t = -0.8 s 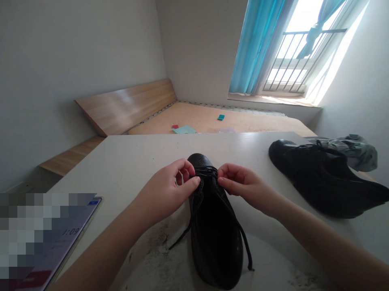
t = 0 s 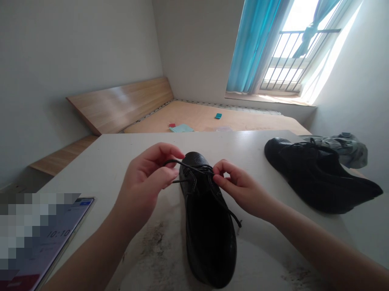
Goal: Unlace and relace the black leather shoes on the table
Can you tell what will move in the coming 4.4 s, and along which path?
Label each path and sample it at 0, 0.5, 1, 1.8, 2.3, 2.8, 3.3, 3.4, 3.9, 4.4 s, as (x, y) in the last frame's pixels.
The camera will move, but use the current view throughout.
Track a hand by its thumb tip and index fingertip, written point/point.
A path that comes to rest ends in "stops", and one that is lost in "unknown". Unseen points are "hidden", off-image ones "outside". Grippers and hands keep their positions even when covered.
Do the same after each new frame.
black shoelace: (193, 171) (204, 171) (213, 165) (191, 169) (171, 178) (202, 171) (229, 152) (236, 155) (201, 167) (203, 143)
left hand: (177, 168)/(181, 161) (176, 164)/(172, 188) (188, 175)/(186, 176) (173, 152)/(178, 155) (120, 131)/(150, 149) (188, 164)/(188, 168) (186, 173)/(196, 167) (186, 172)/(196, 168) (190, 160)/(197, 173) (139, 141)/(150, 158)
right hand: (211, 175)/(217, 181) (223, 170)/(226, 164) (254, 139)/(251, 145) (223, 178)/(217, 179) (210, 173)/(214, 178) (222, 161)/(224, 167) (312, 120)/(305, 122) (336, 111)/(331, 114) (214, 173)/(206, 170) (258, 134)/(264, 155)

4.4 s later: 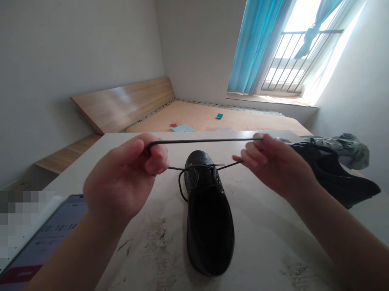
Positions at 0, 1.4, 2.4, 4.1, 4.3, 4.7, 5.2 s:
black shoelace: (205, 141) (261, 162) (235, 211) (109, 136) (116, 151) (117, 155) (119, 159)
left hand: (146, 138)/(156, 154) (200, 166)/(203, 182) (219, 193)/(230, 198) (117, 129)/(121, 131) (130, 139)/(129, 136) (154, 159)/(148, 145) (193, 191)/(193, 181)
right hand: (258, 133)/(263, 153) (317, 113)/(311, 118) (234, 196)/(215, 206) (226, 162)/(221, 163) (224, 165)/(219, 167) (223, 166)/(219, 167) (226, 168)/(230, 178)

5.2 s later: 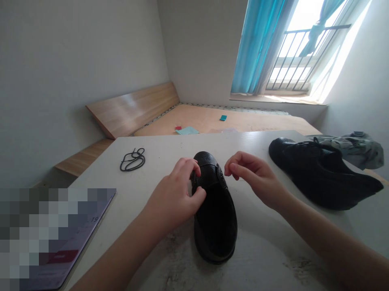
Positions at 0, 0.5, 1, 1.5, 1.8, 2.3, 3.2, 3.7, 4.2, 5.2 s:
black leather shoe: (215, 208) (205, 208) (209, 211) stops
left hand: (199, 188)/(199, 178) (186, 194)/(188, 173) (191, 194)/(197, 170) (189, 193)/(195, 172) (188, 194)/(194, 172) (188, 194)/(194, 173) (188, 194)/(195, 173) (189, 194)/(194, 174) (189, 194)/(195, 173) (196, 191)/(197, 170)
right hand: (228, 165)/(232, 174) (213, 206)/(212, 212) (213, 213)/(211, 214) (213, 210)/(206, 207) (216, 211)/(207, 207) (218, 209)/(196, 202) (220, 213)/(206, 212) (222, 211)/(216, 215) (217, 206)/(221, 208) (216, 193)/(211, 195)

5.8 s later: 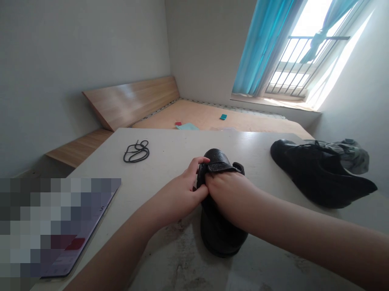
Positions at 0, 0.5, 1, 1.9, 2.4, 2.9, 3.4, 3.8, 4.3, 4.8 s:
right hand: (219, 193)/(209, 187) (215, 188)/(207, 182) (213, 197)/(209, 193) (216, 194)/(211, 186) (212, 193)/(210, 191) (210, 197)/(209, 191) (224, 195)/(218, 193) (219, 200)/(213, 187) (220, 199)/(216, 202) (218, 202)/(212, 197)

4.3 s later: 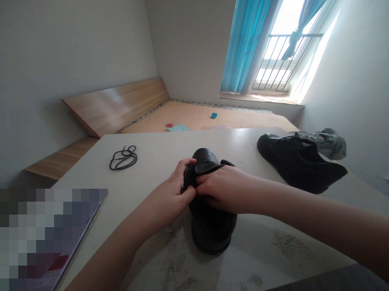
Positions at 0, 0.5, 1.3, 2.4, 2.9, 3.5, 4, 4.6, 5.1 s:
black insole: hidden hidden hidden hidden hidden hidden (258, 190) (173, 126) (145, 154)
left hand: (194, 187)/(195, 163) (193, 188)/(195, 163) (192, 188)/(195, 163) (192, 187)/(195, 164) (184, 188)/(189, 167) (189, 188)/(193, 164) (200, 180)/(191, 159) (190, 169)/(187, 162) (144, 160)/(133, 155)
right hand: (207, 198)/(204, 201) (206, 200)/(201, 196) (202, 213)/(201, 191) (213, 197)/(194, 190) (214, 201)/(197, 198) (213, 187)/(208, 191) (228, 173)/(237, 183) (189, 121)/(198, 132) (205, 139)/(202, 132)

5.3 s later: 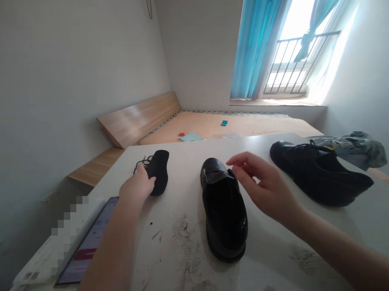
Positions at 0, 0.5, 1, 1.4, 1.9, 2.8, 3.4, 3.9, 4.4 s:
black leather shoe: (223, 209) (212, 199) (163, 161) stops
black insole: (157, 172) (155, 165) (145, 176) stops
black leather shoe: (320, 172) (320, 172) (320, 172) (320, 172) (320, 172) (237, 206) (232, 198) (230, 199) (227, 201)
black shoelace: (314, 147) (314, 147) (314, 147) (314, 147) (314, 147) (219, 180) (216, 193) (220, 186) (236, 189)
left hand: (153, 176)/(142, 165) (162, 185)/(165, 176) (149, 180)/(148, 178) (148, 178)/(140, 164) (180, 180)/(186, 154) (220, 201)/(220, 185) (219, 206)/(215, 194) (222, 209)/(222, 189) (220, 197)/(227, 193)
right hand: (234, 168)/(228, 168) (212, 236)/(219, 230) (155, 184)/(160, 172) (171, 194)/(169, 163) (342, 191)/(342, 180) (233, 255)/(242, 262) (228, 182)/(224, 186) (227, 182)/(230, 187) (256, 148)/(258, 154)

